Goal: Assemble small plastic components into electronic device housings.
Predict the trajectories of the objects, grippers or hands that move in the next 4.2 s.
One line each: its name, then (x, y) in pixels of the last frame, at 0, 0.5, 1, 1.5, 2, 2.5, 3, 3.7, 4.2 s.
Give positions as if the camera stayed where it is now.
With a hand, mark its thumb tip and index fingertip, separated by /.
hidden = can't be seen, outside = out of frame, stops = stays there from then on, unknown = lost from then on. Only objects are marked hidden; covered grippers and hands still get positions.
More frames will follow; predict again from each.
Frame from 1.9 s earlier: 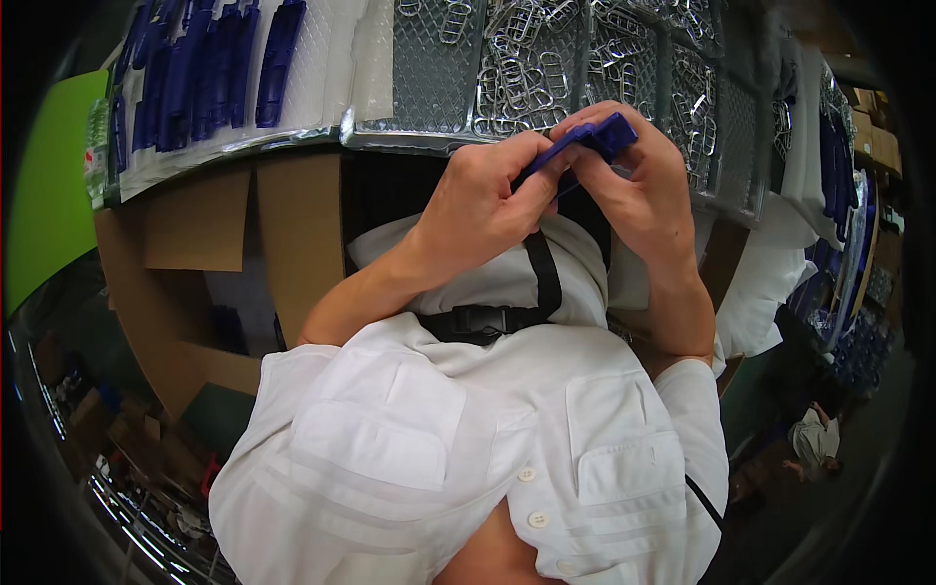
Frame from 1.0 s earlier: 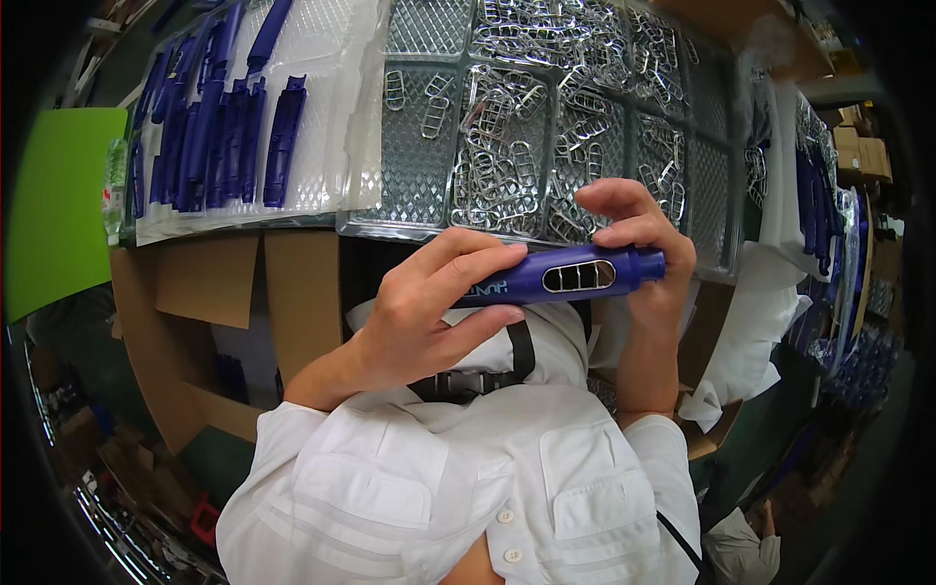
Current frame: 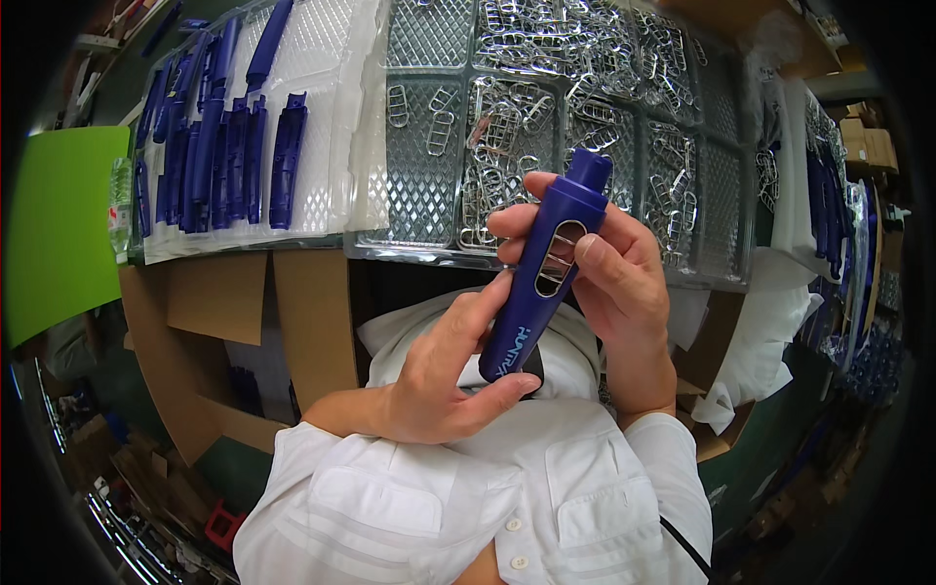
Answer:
blue plastic housing: (547, 269) (547, 259) (545, 250) (543, 242) (695, 234) (848, 227) hidden hidden hidden
chrome button frame: (559, 259) (556, 256) (554, 248) (555, 236) (700, 236) hidden hidden hidden hidden
blue plastic housing: hidden hidden hidden hidden hidden hidden hidden (300, 395) (257, 337)
large open cardboard box: (241, 351) (241, 351) (241, 351) (241, 351) (241, 351) (241, 351) (241, 351) (274, 368) (239, 357)
left hand: (529, 380)/(506, 272) (528, 371)/(502, 263) (533, 366)/(499, 258) (538, 363)/(502, 251) (580, 334)/(602, 234) (205, 316)/(199, 294) (254, 408)/(250, 416) (304, 401)/(289, 396) (231, 333)/(251, 292)
right hand: (591, 233)/(532, 175) (585, 234)/(527, 169) (581, 220)/(523, 163) (585, 205)/(521, 153) (688, 261)/(682, 208) (847, 232)/(858, 234) (583, 158)/(574, 130) (587, 124)/(574, 104) (571, 182)/(563, 163)

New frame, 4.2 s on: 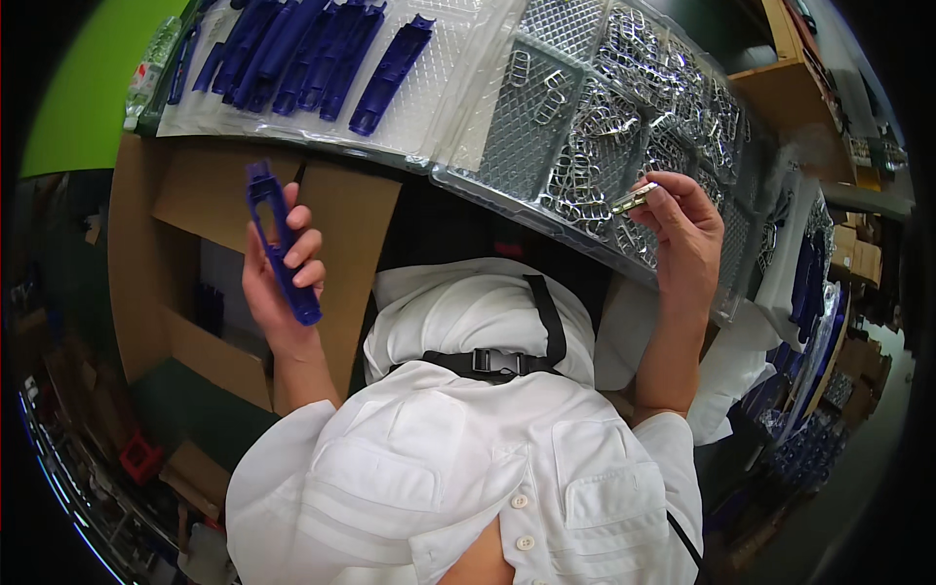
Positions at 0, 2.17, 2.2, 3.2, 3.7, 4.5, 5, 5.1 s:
blue plastic housing: (281, 243) (603, 280) (604, 279) (608, 261) (586, 90) outside stops
chrome button frame: (633, 199) (646, 270) (646, 274) (666, 255) hidden hidden hidden hidden
left hand: (251, 230)/(291, 191) (596, 294)/(621, 246) (594, 297)/(623, 245) (609, 292)/(635, 228) outside (258, 159)/(260, 139) (183, 305)/(179, 296) (193, 311)/(191, 309)
right hand: (657, 188)/(652, 172) (665, 267)/(681, 247) (661, 271)/(677, 251) (677, 237)/(684, 201) (672, 237)/(675, 221) (633, 137)/(631, 126) (697, 193)/(689, 163) (695, 186)/(690, 162)

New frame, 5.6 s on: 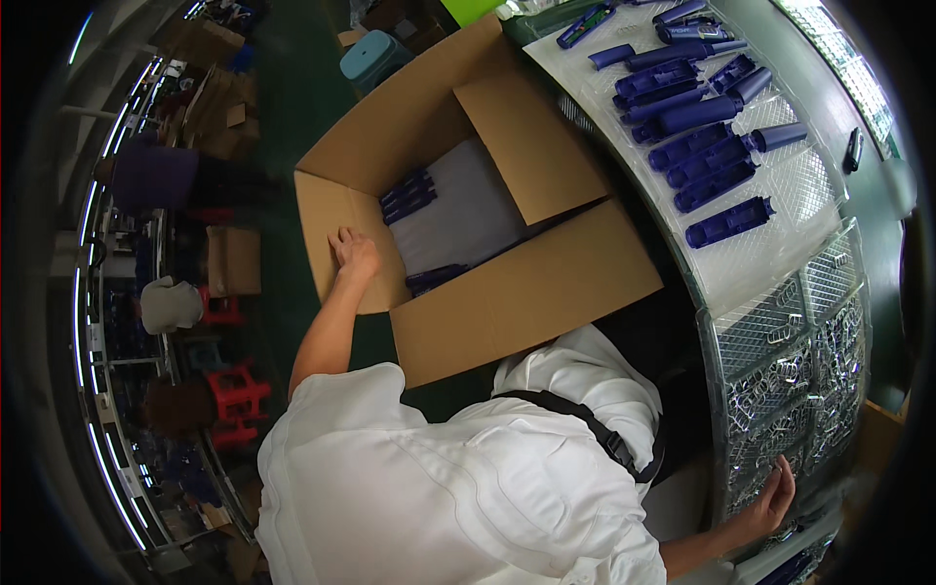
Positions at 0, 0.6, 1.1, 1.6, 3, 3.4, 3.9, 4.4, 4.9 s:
blue plastic housing: hidden (415, 209) (409, 200) (458, 162) (742, 476) (741, 477) (736, 475) (747, 464) (741, 469)
chrome button frame: hidden hidden hidden (770, 452) (748, 480) (757, 496) (746, 481) (749, 469) hidden
large open cardboard box: (450, 212) (456, 210) (459, 209) (495, 197) stops
left hand: (367, 251)/(357, 233) (405, 227)/(406, 220) (406, 209)/(403, 202) (444, 164)/(469, 149) (740, 461)/(743, 466) (747, 463)/(745, 471) (733, 459)/(735, 470) (728, 464)/(734, 462) (734, 469)/(722, 473)
right hand: (781, 470)/(787, 460) (786, 427)/(790, 421) (789, 402)/(794, 394) (783, 458)/(788, 450) (757, 489)/(766, 489) (762, 504)/(767, 507) (755, 490)/(762, 489) (756, 476)/(774, 483) (746, 480)/(758, 485)

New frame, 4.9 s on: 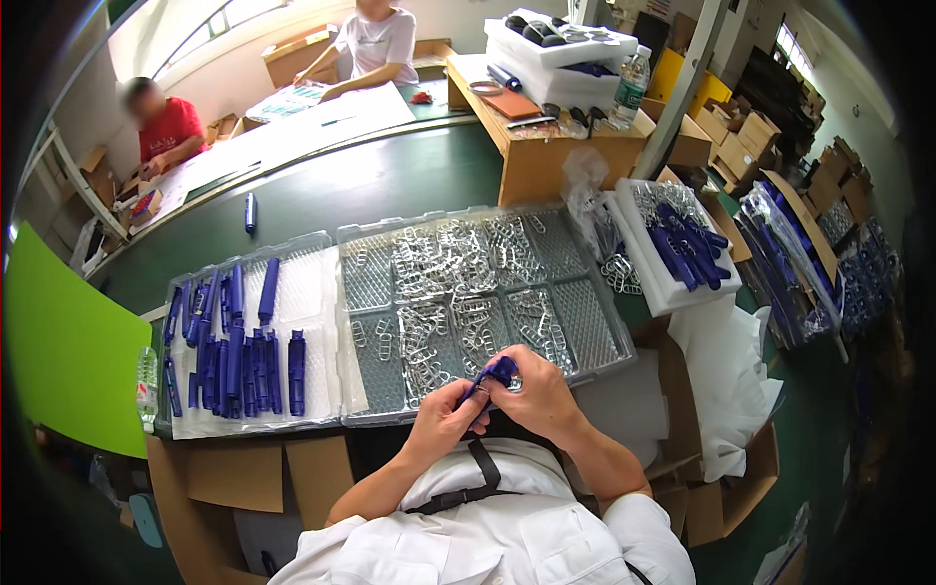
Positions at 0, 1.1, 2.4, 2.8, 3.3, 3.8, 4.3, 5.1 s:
blue plastic housing: (484, 383) (485, 385) (488, 366) (495, 362) (485, 368) (373, 195) (254, 231) (254, 231)
chrome button frame: hidden (495, 379) (494, 363) (490, 366) (485, 372) (369, 181) (305, 210) (305, 210)
large open cardboard box: (252, 505) (252, 505) (252, 505) (252, 505) (252, 505) (252, 505) (252, 505) (294, 532)
left hand: (480, 393)/(486, 403) (468, 409)/(458, 370) (474, 394)/(460, 354) (479, 379)/(475, 367) (477, 383)/(477, 384) (366, 201)/(373, 202) (202, 438)/(188, 430) outside
right hand: (488, 381)/(498, 364) (514, 368)/(513, 350) (512, 359)/(510, 311) (499, 366)/(499, 315) (491, 367)/(490, 330) (504, 351)/(504, 319) (481, 366)/(473, 347) (495, 328)/(495, 315)

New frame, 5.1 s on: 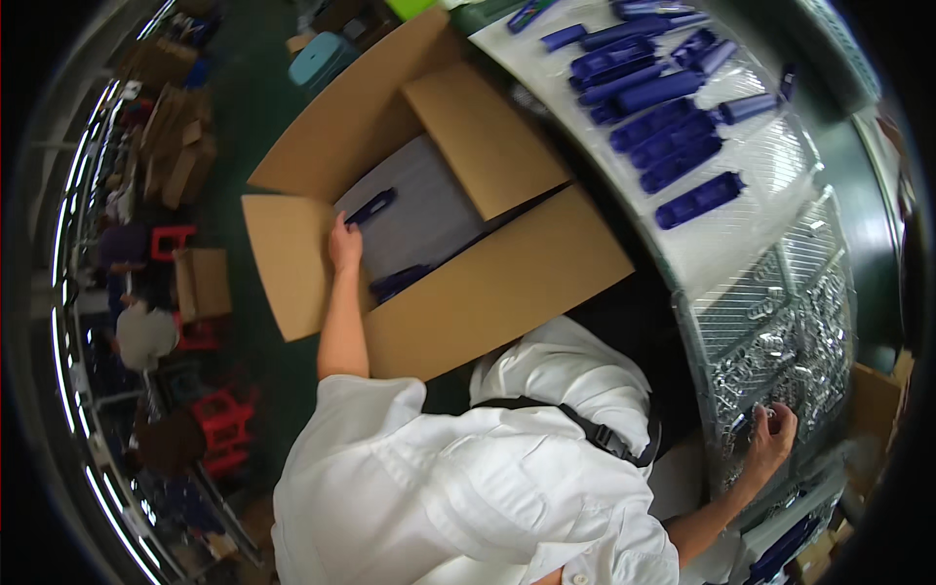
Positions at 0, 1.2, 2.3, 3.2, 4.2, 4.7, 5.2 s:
blue plastic housing: (371, 208) (733, 365) (762, 402) (747, 438) (737, 428) (741, 444) (747, 456)
chrome button frame: hidden (793, 351) (769, 439) (743, 434) (740, 438) (739, 439) (746, 454)
large open cardboard box: (417, 212) (415, 184) stops
left hand: (328, 236)/(317, 221) (702, 324)/(722, 317) (744, 391)/(749, 379) (714, 428)/(738, 420) (717, 419)/(713, 421) (730, 428)/(724, 431) (706, 443)/(750, 431)
right hand: (763, 395)/(774, 391) (785, 370)/(790, 362) (769, 451)/(782, 434) (758, 441)/(766, 443) (738, 428)/(755, 428) (756, 440)/(768, 429) (755, 479)/(780, 446)

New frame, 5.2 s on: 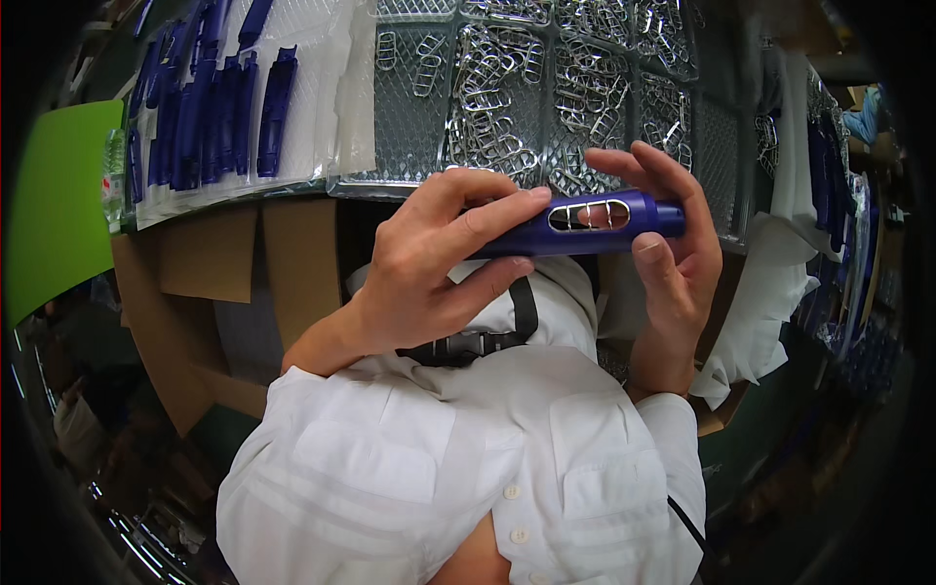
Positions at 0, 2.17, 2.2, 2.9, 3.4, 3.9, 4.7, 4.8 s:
blue plastic housing: (573, 224) (566, 235) (565, 236) (560, 218) (475, 25) outside stops
chrome button frame: (588, 215) (579, 263) (578, 262) (572, 200) outside outside stops
large open cardboard box: (231, 314) (231, 314) (231, 314) (231, 314) (231, 314) (231, 314) (266, 325) (268, 314)
left hand: (516, 260)/(541, 193) (563, 318)/(574, 294) (561, 320)/(575, 290) (494, 269)/(537, 207) (397, 48)/outside outside (259, 417)/(262, 413) (264, 392)/(264, 390)
right hand: (631, 234)/(638, 148) (648, 283)/(620, 185) (648, 282)/(621, 185) (614, 168)/(580, 105) (613, 138)/(623, 80) (664, 145)/(672, 111) (635, 24)/(634, 17) (650, 33)/(643, 21)

